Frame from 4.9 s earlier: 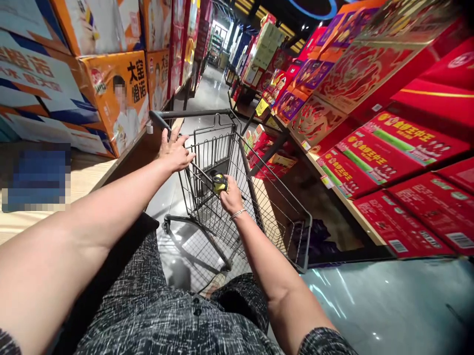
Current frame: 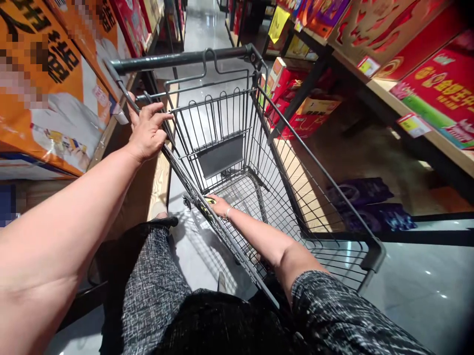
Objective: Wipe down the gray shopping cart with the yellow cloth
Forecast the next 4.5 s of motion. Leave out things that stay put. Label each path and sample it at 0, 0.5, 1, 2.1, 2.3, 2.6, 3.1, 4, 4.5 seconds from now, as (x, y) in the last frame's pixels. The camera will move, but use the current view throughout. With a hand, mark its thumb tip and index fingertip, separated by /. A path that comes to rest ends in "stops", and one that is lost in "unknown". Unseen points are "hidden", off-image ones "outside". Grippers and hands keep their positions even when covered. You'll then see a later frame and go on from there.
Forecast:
yellow and black cloth: (210, 201) (207, 200) (253, 188) (227, 215) (224, 216) (214, 196) (263, 209) (268, 211) (230, 229)
right hand: (204, 204)/(203, 198) (210, 206)/(203, 197) (255, 193)/(248, 192) (230, 225)/(224, 213) (220, 220)/(216, 210) (218, 200)/(217, 176) (268, 219)/(258, 215) (275, 220)/(270, 211) (225, 233)/(226, 226)

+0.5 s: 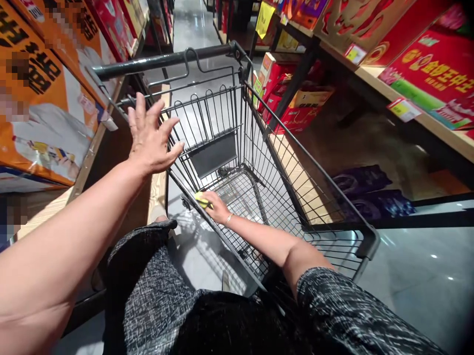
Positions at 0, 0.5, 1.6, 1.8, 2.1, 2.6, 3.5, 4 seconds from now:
yellow and black cloth: (202, 200) (249, 185) (224, 214) (220, 215) (203, 196) (260, 205) (265, 207) (227, 228)
left hand: (183, 142)/(180, 121) (188, 143)/(196, 138) (186, 132)/(187, 136) (185, 132)/(187, 136) (184, 131)/(187, 134) (184, 130)/(187, 134) (220, 184)/(216, 185) (216, 162)/(216, 165)
right hand: (206, 207)/(199, 198) (252, 190)/(244, 190) (228, 224)/(221, 212) (216, 220)/(212, 209) (207, 199)/(205, 175) (265, 215)/(256, 211) (273, 216)/(267, 207) (222, 232)/(223, 225)

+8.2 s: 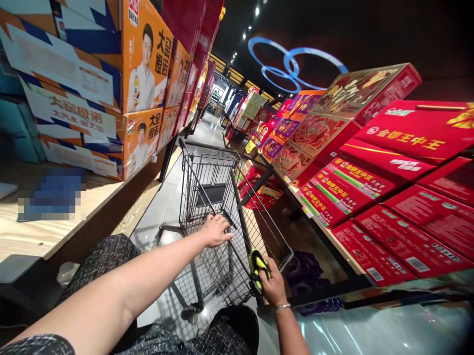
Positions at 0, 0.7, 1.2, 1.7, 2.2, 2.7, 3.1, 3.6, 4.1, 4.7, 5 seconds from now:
gray wire shopping cart: (222, 215) (233, 217) (234, 219) (237, 220) (237, 218) (234, 217) (233, 216) (233, 213) (232, 211) stops
yellow and black cloth: (259, 268) (248, 217) (257, 221) (166, 222) (177, 222) (195, 221) (187, 212) (202, 211) (222, 214) (201, 198) (196, 212)
left hand: (235, 235)/(231, 228) (190, 189)/(186, 174) (180, 218)/(189, 198) (148, 203)/(178, 186) (163, 211)/(182, 190) (176, 219)/(186, 202) (165, 215)/(178, 198) (175, 210)/(189, 189) (180, 211)/(191, 188) (204, 199)/(201, 196) (203, 206)/(199, 198)
right hand: (262, 268)/(260, 257) (250, 221)/(252, 214) (257, 225)/(261, 217) (166, 239)/(163, 231) (178, 231)/(172, 228) (192, 232)/(190, 223) (187, 222)/(180, 217) (199, 224)/(198, 212) (225, 219)/(221, 211) (195, 212)/(193, 201) (193, 227)/(186, 222)

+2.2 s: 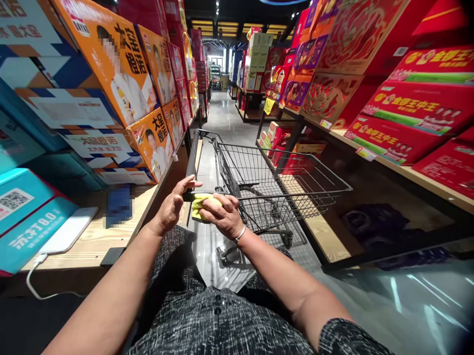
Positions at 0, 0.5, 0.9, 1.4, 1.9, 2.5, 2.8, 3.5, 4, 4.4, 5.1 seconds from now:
gray wire shopping cart: (256, 187) (256, 188) (256, 187) (255, 184) (255, 182) (255, 180) (254, 179) (252, 180) stops
yellow and black cloth: (203, 206) (218, 202) (209, 195) (222, 190) (247, 188) (220, 179) (224, 193) (220, 193) (241, 226) (227, 193) (237, 196)
left hand: (177, 199)/(194, 177) (200, 204)/(203, 186) (192, 202)/(196, 185) (198, 196)/(203, 174) (204, 196)/(207, 173) (220, 179)/(218, 177) (222, 186)/(218, 180) (219, 183)/(212, 180) (216, 193)/(216, 188) (216, 189)/(218, 188) (220, 194)/(219, 187)
right hand: (207, 213)/(200, 211) (219, 211)/(213, 204) (212, 203)/(204, 201) (223, 203)/(218, 192) (252, 193)/(245, 186) (219, 194)/(212, 184) (226, 207)/(217, 205) (217, 208)/(207, 205) (242, 232)/(237, 233) (231, 204)/(222, 200) (244, 208)/(236, 200)

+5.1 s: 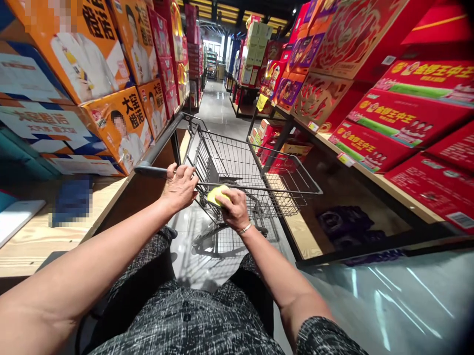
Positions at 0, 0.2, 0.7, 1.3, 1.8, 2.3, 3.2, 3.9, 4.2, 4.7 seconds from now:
gray wire shopping cart: (231, 176) (232, 177) (232, 175) (235, 175) (235, 170) (231, 168) (237, 161) (233, 162) (230, 165) (225, 169)
yellow and black cloth: (217, 195) (216, 183) (301, 193) (225, 182) (241, 215) (244, 184) (280, 182) (242, 210) (242, 189) (251, 222)
left hand: (197, 193)/(197, 184) (204, 195)/(207, 181) (210, 198)/(209, 189) (211, 193)/(209, 185) (210, 185)/(206, 179) (214, 188)/(220, 173) (224, 174)/(223, 160) (219, 174)/(228, 168) (213, 173)/(221, 167) (204, 172)/(210, 167)
right hand: (223, 208)/(216, 199) (222, 193)/(214, 181) (302, 197)/(298, 187) (228, 191)/(222, 185) (242, 219)/(238, 219) (250, 189)/(245, 179) (281, 191)/(282, 178) (241, 217)/(239, 217) (243, 198)/(236, 193) (246, 227)/(242, 228)

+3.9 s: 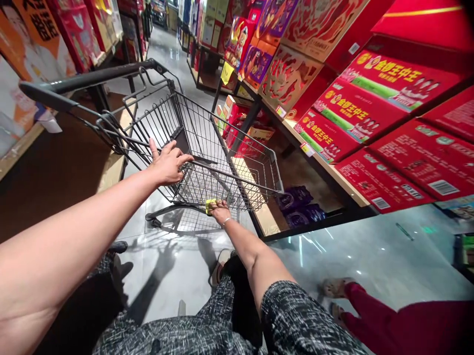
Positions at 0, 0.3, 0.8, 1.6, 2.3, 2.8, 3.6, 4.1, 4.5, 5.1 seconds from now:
gray wire shopping cart: (199, 153) (194, 158) (187, 162) (197, 165) (189, 161) (185, 168) (184, 172) (183, 177) (179, 181) (178, 180)
yellow and black cloth: (211, 206) (212, 187) (222, 220) (227, 217) (236, 184) (217, 201) (223, 222) (214, 245) (236, 251) (209, 271)
left hand: (180, 171)/(192, 160) (171, 169)/(182, 160) (155, 169)/(166, 161) (195, 186)/(205, 172) (186, 182)/(195, 166) (198, 198)/(212, 183) (192, 206)/(203, 196) (185, 211)/(197, 204) (182, 217)/(193, 205) (209, 236)/(219, 221)
right hand: (211, 214)/(208, 214) (214, 197)/(204, 192) (217, 227)/(212, 227) (233, 218)/(222, 218) (237, 193)/(234, 180) (219, 215)/(210, 212) (223, 240)/(214, 234) (217, 260)/(207, 253) (235, 274)/(224, 271) (216, 272)/(207, 268)

